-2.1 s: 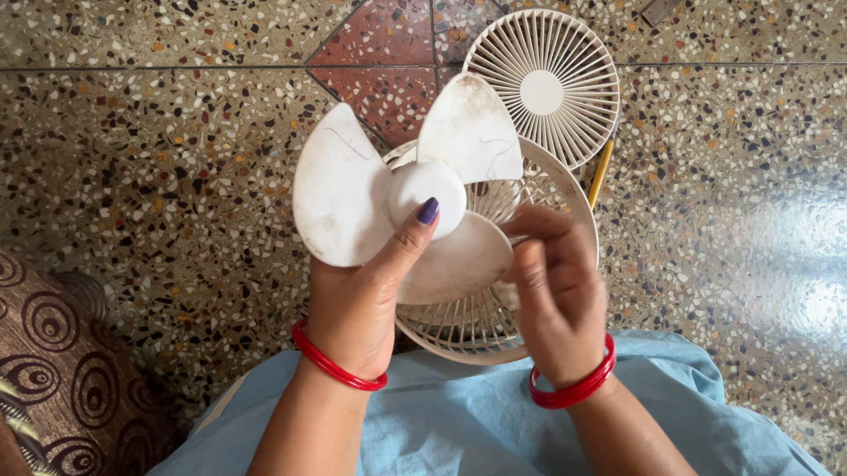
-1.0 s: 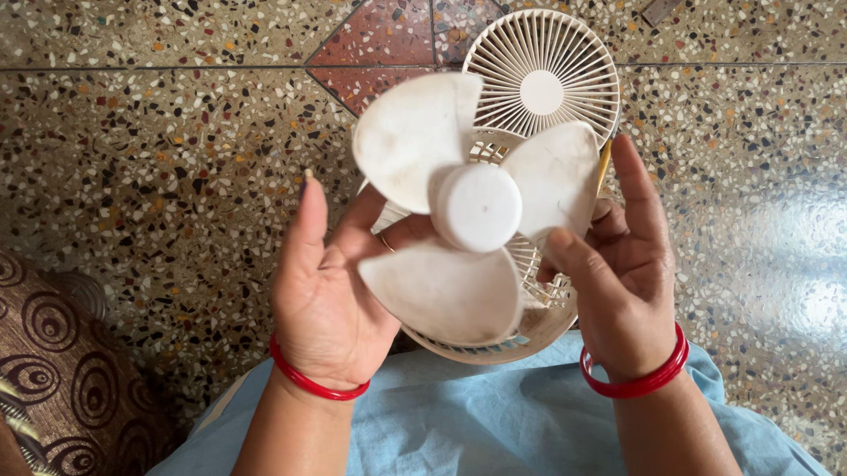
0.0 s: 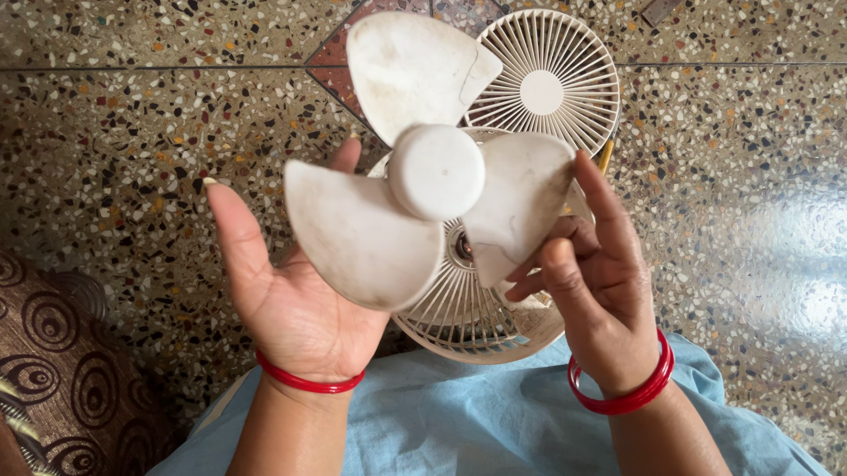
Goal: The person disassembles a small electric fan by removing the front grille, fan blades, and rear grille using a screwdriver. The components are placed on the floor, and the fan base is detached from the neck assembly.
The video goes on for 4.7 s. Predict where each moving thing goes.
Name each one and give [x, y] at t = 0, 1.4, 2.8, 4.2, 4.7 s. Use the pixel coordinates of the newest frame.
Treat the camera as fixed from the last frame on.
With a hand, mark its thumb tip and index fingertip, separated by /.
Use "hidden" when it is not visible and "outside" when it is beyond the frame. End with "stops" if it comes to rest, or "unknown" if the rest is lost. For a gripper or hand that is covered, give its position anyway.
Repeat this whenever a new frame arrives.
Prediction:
white three-blade fan propeller: [435, 172] [540, 217] [670, 224] [639, 240] [639, 240]
yellow-handled screwdriver: [605, 157] [605, 157] [605, 157] [607, 174] [607, 137]
left hand: [204, 203]/[354, 144] [320, 199]/[445, 150] [394, 211]/[379, 182] [396, 211]/[381, 193] [395, 214]/[380, 192]
right hand: [555, 247]/[585, 159] [554, 235]/[550, 199] [591, 254]/[592, 204] [588, 233]/[616, 209] [653, 191]/[654, 174]

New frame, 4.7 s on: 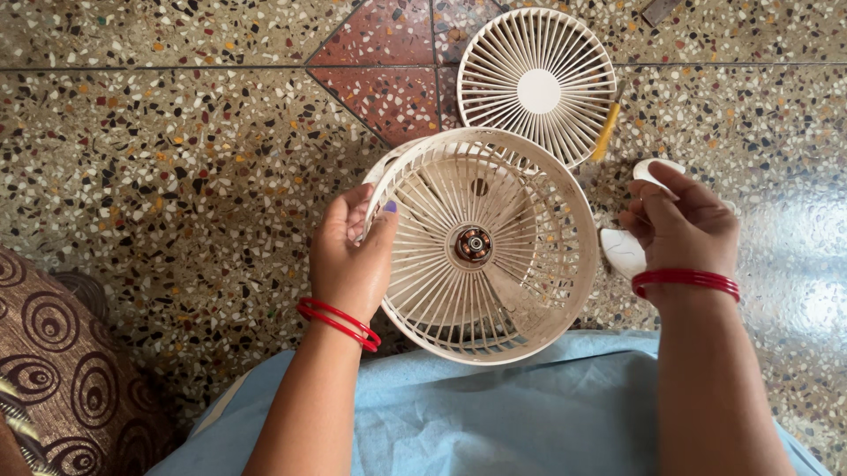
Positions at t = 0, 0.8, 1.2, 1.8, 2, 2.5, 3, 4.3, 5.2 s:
flat round white front grille: [537, 90] [537, 90] [537, 90] [537, 89] [536, 93] [573, 128] [589, 157] [596, 174] [596, 174]
yellow-handled screwdriver: [606, 134] [640, 165] [622, 174] [604, 154] [609, 170] [640, 214] [652, 240] [551, 205] [550, 207]
left hand: [392, 211]/[378, 189] [398, 218]/[381, 195] [398, 216]/[383, 195] [398, 217]/[379, 198] [398, 215]/[379, 194] [397, 218]/[378, 195] [399, 217]/[380, 195] [457, 239]/[410, 164] [460, 246]/[455, 244]
right hand: [651, 189]/[653, 171] [606, 218]/[606, 186] [614, 216]/[628, 207] [652, 185]/[628, 167] [649, 194]/[628, 171] [676, 225]/[658, 206] [696, 255]/[678, 237] [633, 216]/[632, 205] [560, 200]/[541, 195]

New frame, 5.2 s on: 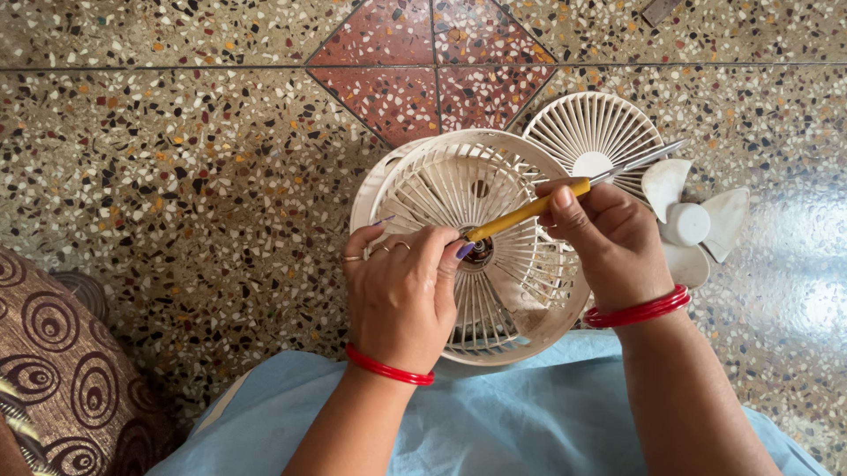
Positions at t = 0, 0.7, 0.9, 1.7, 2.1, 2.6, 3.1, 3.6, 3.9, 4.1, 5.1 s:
yellow-handled screwdriver: [549, 204] [630, 194] [632, 190] [605, 180] [597, 177] [588, 169] [581, 176] [623, 197] [614, 193] [625, 189] [605, 171]
left hand: [459, 242]/[454, 240] [390, 210]/[387, 199] [391, 203]/[389, 196] [394, 201]/[389, 194] [394, 199]/[389, 195] [397, 198]/[390, 194] [383, 208]/[376, 182] [392, 195]/[386, 194] [370, 185]/[386, 206] [359, 176]/[375, 180] [358, 181]/[377, 183]
right hand: [559, 197]/[539, 192] [634, 187]/[622, 182] [626, 189]/[618, 181] [547, 207]/[558, 185] [535, 211]/[551, 192] [526, 215]/[537, 191] [516, 225]/[534, 205] [537, 215]/[549, 218] [543, 224]/[556, 213] [555, 213]/[565, 201] [543, 207]/[563, 166]

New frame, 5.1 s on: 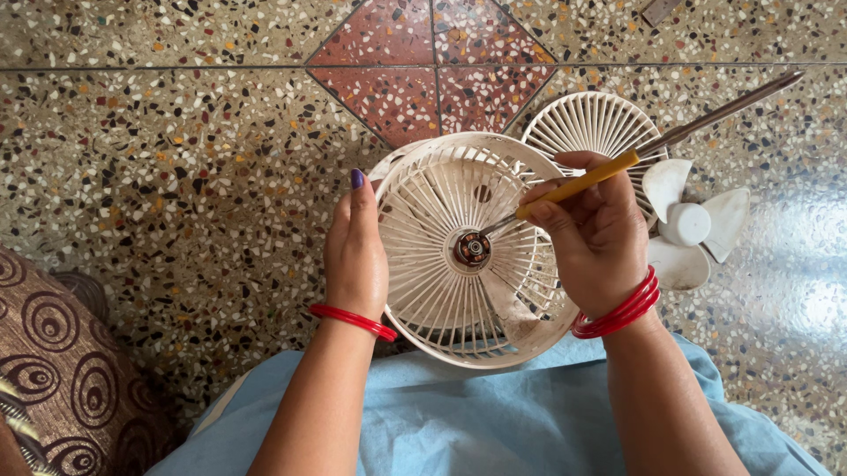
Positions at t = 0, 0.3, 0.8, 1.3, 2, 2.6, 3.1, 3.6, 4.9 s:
yellow-handled screwdriver: [605, 171] [599, 172] [601, 173] [599, 167] [595, 169] [592, 164] [584, 183] [571, 169] [537, 181]
left hand: [357, 179]/[376, 182] [370, 181]/[390, 208] [369, 184]/[390, 202] [373, 185]/[390, 202] [374, 187]/[389, 202] [374, 188]/[389, 204] [369, 186]/[389, 194] stops
right hand: [542, 207]/[562, 165] [534, 206]/[558, 184] [533, 203]/[556, 182] [545, 197]/[565, 174] [521, 208]/[535, 197] [518, 209]/[531, 193] [519, 213]/[519, 188] [510, 214]/[523, 182] [499, 214]/[490, 194]

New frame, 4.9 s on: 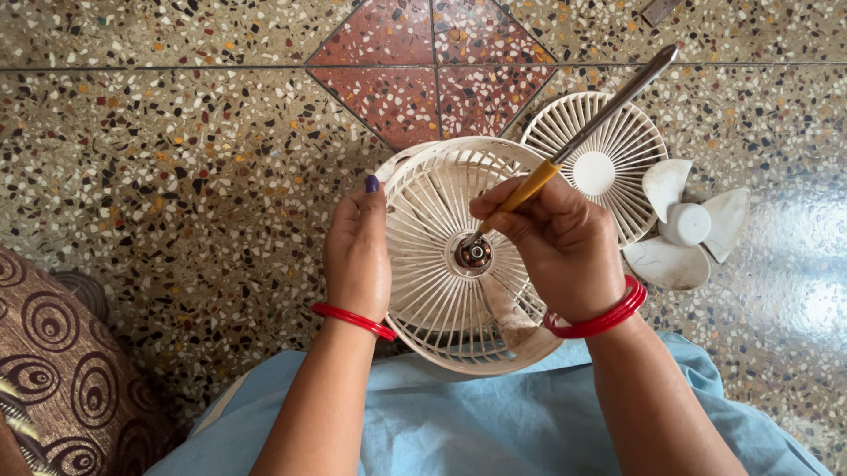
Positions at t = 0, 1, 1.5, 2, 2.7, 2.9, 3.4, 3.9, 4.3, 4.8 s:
flat round white front grille: [594, 173] [594, 173] [594, 173] [594, 173] [594, 173] [594, 173] [594, 173] [572, 174] [549, 181] [554, 181]
white fan body with rear cage, motor and base: [472, 253] [474, 253] [473, 253] [473, 253] [405, 240] stops
yellow-handled screwdriver: hidden hidden [650, 125] [726, 123] [500, 202] [493, 211] [490, 227] stops
left hand: [370, 190]/[391, 197] [371, 191]/[390, 199] [371, 191]/[390, 195] [402, 200]/[397, 196] [298, 191]/[316, 192] [288, 190]/[303, 194] [295, 184]/[305, 188] [328, 195]/[301, 191] [329, 201]/[301, 195] [331, 204]/[301, 193]
right hand: [498, 214]/[489, 194] [486, 226]/[480, 209] [583, 176]/[595, 158] [681, 159]/[693, 149] [511, 245]/[519, 222] [501, 246]/[507, 221] [572, 208]/[584, 201] [573, 230]/[626, 193] [557, 239]/[616, 181] [617, 201]/[641, 191]

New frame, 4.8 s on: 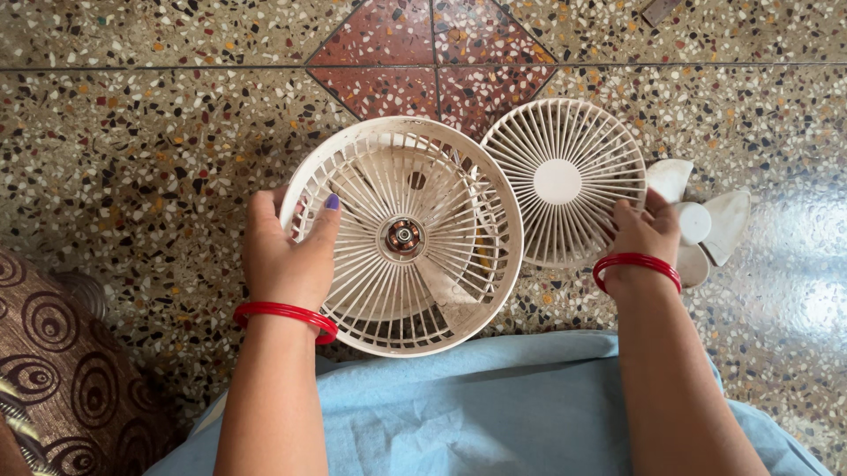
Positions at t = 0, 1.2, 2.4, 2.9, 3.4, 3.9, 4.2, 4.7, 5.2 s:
white three-blade fan propeller: [692, 223] [698, 179] [621, 209] stops
flat round white front grille: [557, 181] [603, 146] stops
white fan body with rear cage, motor and base: [404, 237] [448, 261] [471, 276] [481, 237] [459, 212] [475, 237] [480, 243] [411, 203] [424, 219]
left hand: [334, 205]/[304, 194] [371, 244]/[352, 244] [335, 299]/[322, 221] [425, 287]/[380, 218] [436, 297]/[343, 243] [372, 278]/[320, 216] [381, 258]/[396, 252] [253, 244]/[307, 233] [305, 266]/[305, 260]
right hand: [620, 201]/[644, 191] [695, 193]/[703, 203] [560, 281]/[561, 241] [553, 282]/[566, 236] [554, 266]/[577, 225] [571, 247]/[565, 222] [549, 250]/[553, 216] [551, 254]/[556, 186] [452, 352]/[427, 276]

